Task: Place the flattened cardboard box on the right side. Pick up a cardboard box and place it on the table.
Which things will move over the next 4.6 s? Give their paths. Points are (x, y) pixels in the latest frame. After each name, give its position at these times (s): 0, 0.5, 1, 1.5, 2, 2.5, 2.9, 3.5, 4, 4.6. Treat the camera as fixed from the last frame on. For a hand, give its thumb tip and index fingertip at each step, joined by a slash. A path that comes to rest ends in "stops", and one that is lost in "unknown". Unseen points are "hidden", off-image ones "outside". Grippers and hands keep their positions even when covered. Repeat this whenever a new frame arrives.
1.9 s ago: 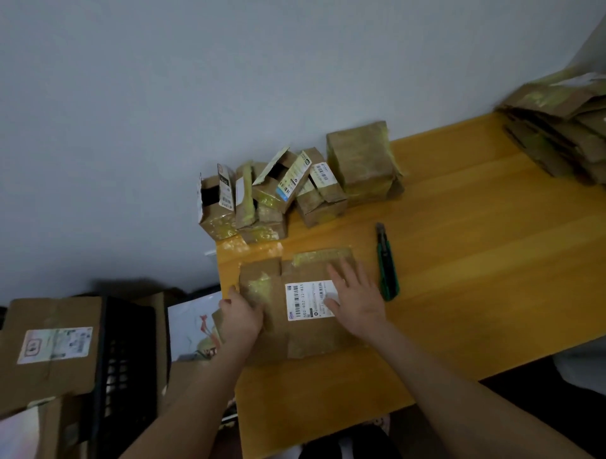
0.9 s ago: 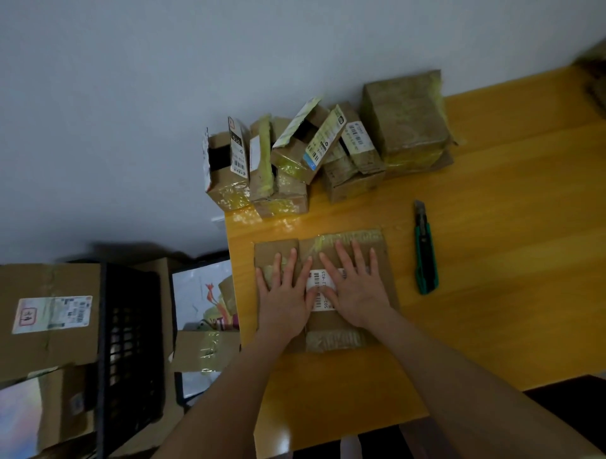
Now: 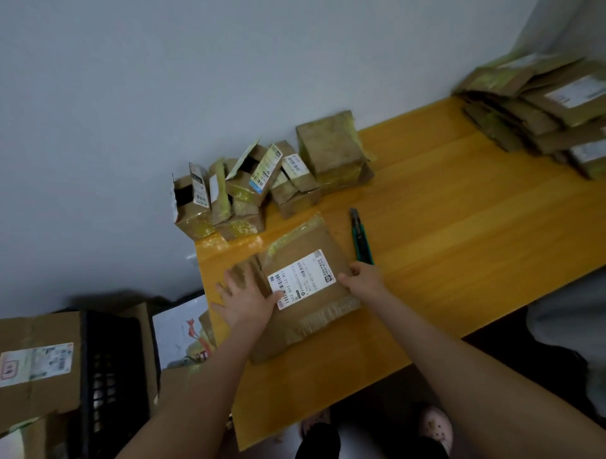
flattened cardboard box with large white label: (292, 287) (441, 227) (516, 152) (563, 107) (580, 117) (579, 105) stops
small cardboard box with yellow and blue label: (254, 173) (254, 173) (254, 173) (254, 173) (254, 173) (254, 173) (254, 173) (254, 173) (260, 172) (283, 170)
left hand: (281, 290)/(246, 264) (436, 228)/(422, 243) (540, 132)/(505, 139) (582, 81)/(562, 82) (588, 110)/(561, 104) (532, 153)/(510, 125) (429, 231)/(407, 196) (283, 199)/(257, 172) (246, 156)/(222, 156) (282, 186)/(257, 162)
right hand: (340, 274)/(348, 265) (563, 214)/(555, 206) outside outside outside (567, 140)/(560, 104) (456, 211)/(446, 173) (316, 210)/(312, 176) (264, 174)/(266, 177) (271, 181)/(279, 187)

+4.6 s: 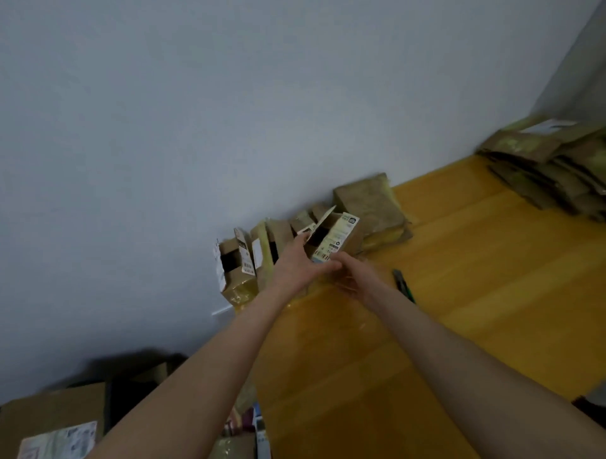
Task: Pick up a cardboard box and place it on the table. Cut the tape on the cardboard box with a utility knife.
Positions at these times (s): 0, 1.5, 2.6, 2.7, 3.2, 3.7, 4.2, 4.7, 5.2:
small cardboard box with yellow and blue label: (331, 238) (332, 321) (330, 329) (331, 329) (330, 329) (334, 345) (326, 319) stops
green utility knife: (404, 289) (389, 328) (379, 354) (380, 355) (398, 368) (365, 337) (374, 328) (367, 334) (367, 352)
left hand: (343, 262)/(310, 233) (343, 349)/(322, 295) (333, 363)/(321, 306) (333, 363)/(321, 306) (334, 364)/(321, 308) (332, 339)/(315, 330) (325, 322)/(314, 313) (327, 320)/(313, 310) (323, 322)/(311, 316)
right hand: (328, 255)/(331, 258) (382, 326)/(394, 321) (386, 353)/(376, 336) (387, 356)/(377, 339) (394, 367)/(384, 349) (359, 332)/(361, 342) (367, 326)/(369, 311) (362, 332)/(359, 303) (360, 350)/(358, 337)

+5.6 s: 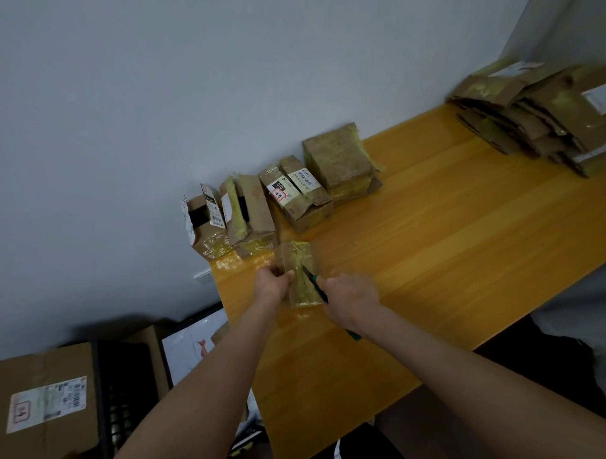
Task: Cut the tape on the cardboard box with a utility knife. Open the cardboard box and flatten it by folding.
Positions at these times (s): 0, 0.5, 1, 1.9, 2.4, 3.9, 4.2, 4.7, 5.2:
small cardboard box with yellow and blue label: (298, 274) (293, 270) (296, 268) (297, 284) (297, 287) (305, 299) (315, 251) (319, 216) (323, 223)
green utility knife: (329, 300) (327, 301) (341, 276) (382, 274) (380, 289) (370, 294) stops
left hand: (293, 270)/(284, 270) (287, 269)/(279, 270) (292, 281)/(291, 286) (306, 309)/(289, 259) (302, 307)/(292, 262) (312, 299)/(283, 293) (323, 252)/(294, 233) (308, 210)/(289, 197) (294, 208)/(292, 221)
right hand: (329, 293)/(327, 290) (322, 301)/(318, 287) (328, 269)/(333, 277) (349, 284)/(347, 274) (349, 300)/(336, 280) (313, 294)/(321, 288) (321, 257)/(326, 253) (326, 215)/(330, 218) (339, 219)/(341, 229)

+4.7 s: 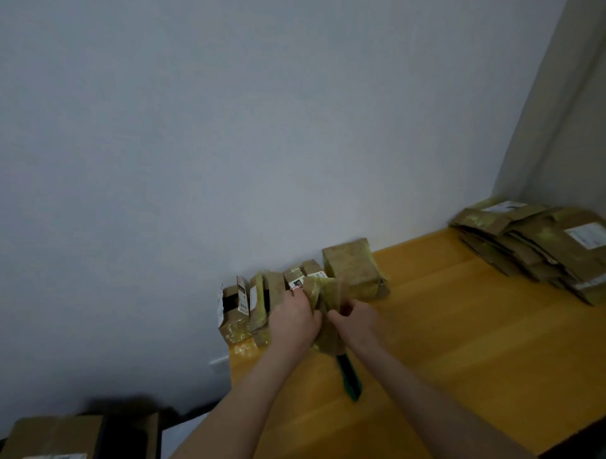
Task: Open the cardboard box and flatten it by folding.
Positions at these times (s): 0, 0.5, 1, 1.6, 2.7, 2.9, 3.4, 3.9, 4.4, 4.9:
small cardboard box with yellow and blue label: (323, 312) (326, 318) (334, 304) (340, 308) (330, 317) (329, 320) (315, 306) (331, 300) (332, 301) (319, 305)
left hand: (314, 306)/(301, 295) (304, 303)/(302, 314) (318, 310)/(307, 310) (320, 298)/(316, 316) (318, 293)/(308, 313) (320, 291)/(311, 309) (317, 307)/(291, 299) (277, 316)/(296, 281) (298, 278)/(313, 284) (292, 282)/(295, 280)
right hand: (328, 312)/(331, 315) (338, 316)/(339, 325) (342, 308)/(341, 312) (345, 306)/(360, 291) (341, 315)/(362, 273) (345, 305)/(350, 287) (352, 294)/(351, 311) (372, 292)/(358, 297) (360, 311)/(357, 289) (353, 313)/(347, 300)

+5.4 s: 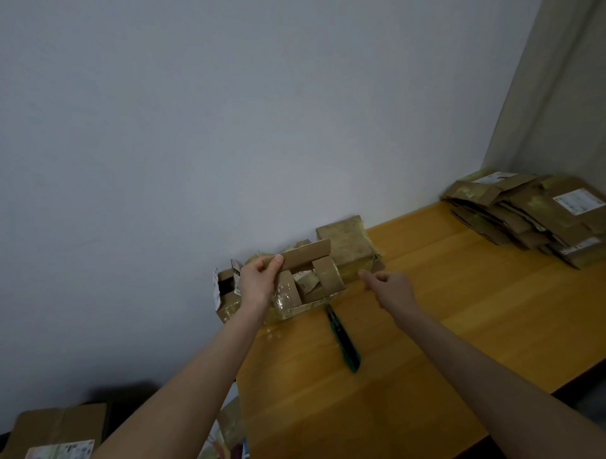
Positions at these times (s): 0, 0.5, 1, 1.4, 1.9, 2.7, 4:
small cardboard box with yellow and blue label: (307, 280) (307, 288) (313, 287) (317, 285) (323, 280) (332, 277) (301, 389)
left hand: (277, 258)/(282, 259) (281, 263)/(285, 264) (291, 261)/(294, 263) (294, 255)/(296, 257) (300, 260)/(290, 251) (285, 298)/(301, 284) (301, 390)/(294, 367)
right hand: (361, 272)/(366, 291) (371, 293)/(367, 282) (364, 285)/(360, 294) (358, 269)/(357, 273) (352, 270)/(352, 281) (381, 272)/(360, 264) (295, 373)/(299, 352)

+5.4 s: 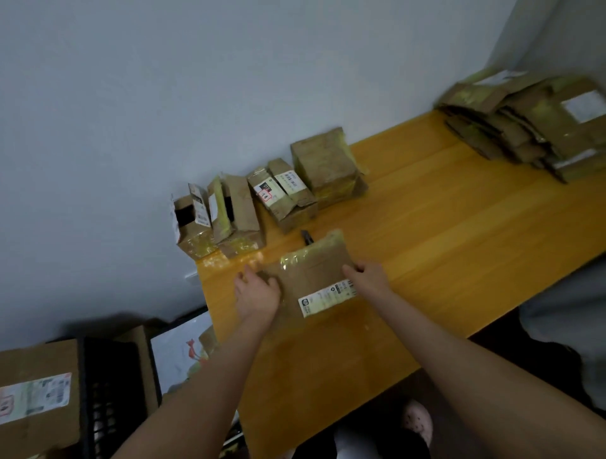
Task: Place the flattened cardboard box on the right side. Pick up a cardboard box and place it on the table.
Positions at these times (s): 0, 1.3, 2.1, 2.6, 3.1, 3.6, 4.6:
small cardboard box with yellow and blue label: (308, 281) (507, 147) (439, 169) (444, 166) stops
large plain taped cardboard box: (328, 167) (328, 167) (328, 167) (328, 167) (328, 167) (352, 161) (271, 255)
left hand: (270, 277)/(247, 267) (511, 127)/(493, 135) (451, 164)/(432, 179) (408, 158)/(387, 152) (323, 173)/(296, 167) (348, 146)/(337, 146) (290, 263)/(249, 211)
right hand: (345, 266)/(347, 273) (581, 115)/(582, 105) (495, 138)/(482, 132) (433, 147)/(421, 143) (342, 170)/(357, 155) (370, 160)/(374, 171) (327, 247)/(335, 241)

